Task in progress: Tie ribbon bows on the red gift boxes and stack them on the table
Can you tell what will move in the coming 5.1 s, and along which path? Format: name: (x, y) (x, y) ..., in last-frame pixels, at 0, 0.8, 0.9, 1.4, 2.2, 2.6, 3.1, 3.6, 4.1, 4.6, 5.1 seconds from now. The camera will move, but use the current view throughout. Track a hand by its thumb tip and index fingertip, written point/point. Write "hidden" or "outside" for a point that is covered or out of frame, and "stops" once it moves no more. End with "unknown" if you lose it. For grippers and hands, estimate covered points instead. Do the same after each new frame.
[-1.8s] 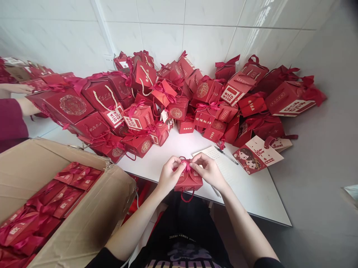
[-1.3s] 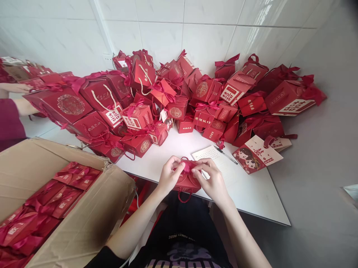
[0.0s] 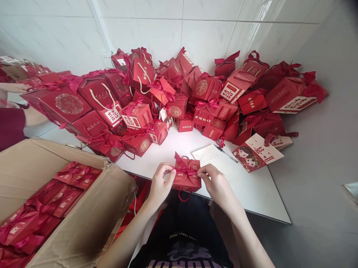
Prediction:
red gift box with ribbon bow and cord handles: (187, 175) (186, 175) (187, 176) (189, 176) (193, 180) (192, 179) stops
left hand: (174, 170)/(174, 172) (179, 167)/(175, 176) (178, 167)/(173, 178) (175, 168)/(170, 180) (188, 175)/(188, 175) (188, 175)/(189, 173) (189, 173)/(192, 172) (189, 172)/(190, 173) (189, 172)/(190, 174) (189, 172)/(189, 173) (181, 173)/(177, 178)
right hand: (202, 172)/(199, 177) (192, 171)/(199, 182) (192, 171)/(198, 181) (202, 176)/(206, 183) (181, 167)/(177, 170) (179, 157)/(179, 159) (206, 156)/(206, 167) (205, 156)/(206, 164) (199, 160)/(202, 161) (197, 147)/(202, 143) (199, 172)/(202, 183)

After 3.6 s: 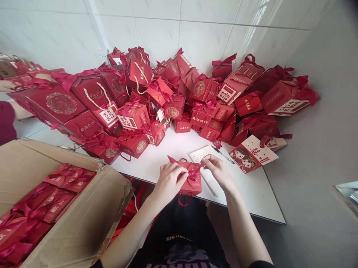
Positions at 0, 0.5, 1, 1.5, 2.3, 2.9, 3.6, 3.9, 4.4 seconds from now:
red gift box with ribbon bow and cord handles: (190, 179) (191, 179) (190, 179) (189, 178) (190, 178) (190, 177) (179, 171) stops
left hand: (186, 174)/(187, 175) (186, 174)/(187, 176) (186, 174)/(186, 175) (178, 175)/(174, 180) (178, 173)/(172, 181) (176, 173)/(172, 178) (165, 162)/(166, 159) (170, 169)/(171, 161) (174, 166)/(179, 164)
right hand: (202, 157)/(204, 165) (196, 162)/(200, 162) (195, 149)/(199, 144) (196, 174)/(199, 185) (204, 173)/(207, 181) (208, 172)/(208, 180) (199, 177)/(195, 190) (164, 193)/(159, 205) (172, 193)/(165, 208)

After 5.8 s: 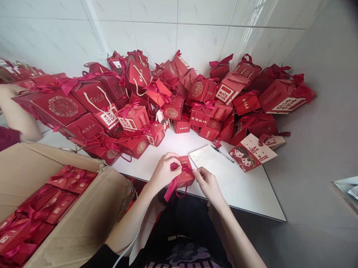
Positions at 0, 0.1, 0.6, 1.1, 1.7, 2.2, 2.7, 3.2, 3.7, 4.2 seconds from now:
red gift box with ribbon bow and cord handles: (182, 173) (182, 172) (184, 172) (183, 172) (182, 173) (181, 172) (182, 173) (182, 173) (183, 172) (188, 168)
left hand: (179, 166)/(180, 168) (179, 167)/(180, 168) (180, 168)/(180, 170) (179, 165)/(180, 165) (171, 162)/(169, 167) (169, 163)/(168, 170) (169, 161)/(167, 170) (172, 162)/(168, 172) (173, 164)/(169, 168) (194, 194)/(201, 195)
right hand: (195, 169)/(198, 178) (193, 169)/(197, 178) (199, 176)/(202, 186) (202, 166)/(203, 165) (185, 159)/(191, 167) (188, 159)/(194, 169) (192, 158)/(197, 169) (189, 160)/(193, 168) (188, 186)/(193, 154) (187, 183)/(212, 152)

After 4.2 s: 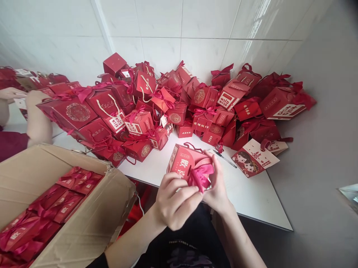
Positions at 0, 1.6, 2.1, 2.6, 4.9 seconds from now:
red gift box with ribbon bow and cord handles: (190, 170) outside (2, 259) (56, 201) (79, 199)
left hand: (195, 195)/(202, 195) outside outside (59, 233)/(25, 191) (40, 249)/(44, 241)

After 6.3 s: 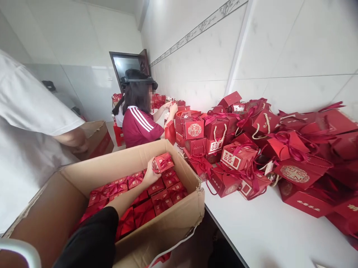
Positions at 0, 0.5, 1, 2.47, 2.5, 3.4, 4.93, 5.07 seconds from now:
red gift box with white side panel and ribbon: (238, 155) (238, 155) (238, 155) (238, 155) (238, 155) (238, 155) outside outside

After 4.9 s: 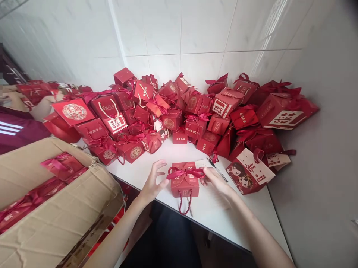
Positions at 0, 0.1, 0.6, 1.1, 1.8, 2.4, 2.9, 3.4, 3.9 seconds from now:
red gift box with white side panel and ribbon: (185, 179) (184, 179) (186, 179) (185, 177) (182, 178) (185, 184) (179, 190) stops
left hand: (170, 180)/(167, 165) (170, 174)/(166, 180) (172, 176)/(170, 183) (116, 167)/(116, 167) (145, 121)/(150, 132) (170, 175)/(166, 176) (159, 185)/(156, 187) (159, 182)/(153, 192) (160, 183)/(158, 189)
right hand: (203, 167)/(202, 180) (199, 181)/(196, 181) (197, 173)/(202, 178) (238, 150)/(239, 156) (188, 130)/(187, 132) (186, 186)/(194, 194) (179, 188)/(189, 192) (185, 186)/(193, 195) (168, 178)/(168, 178)

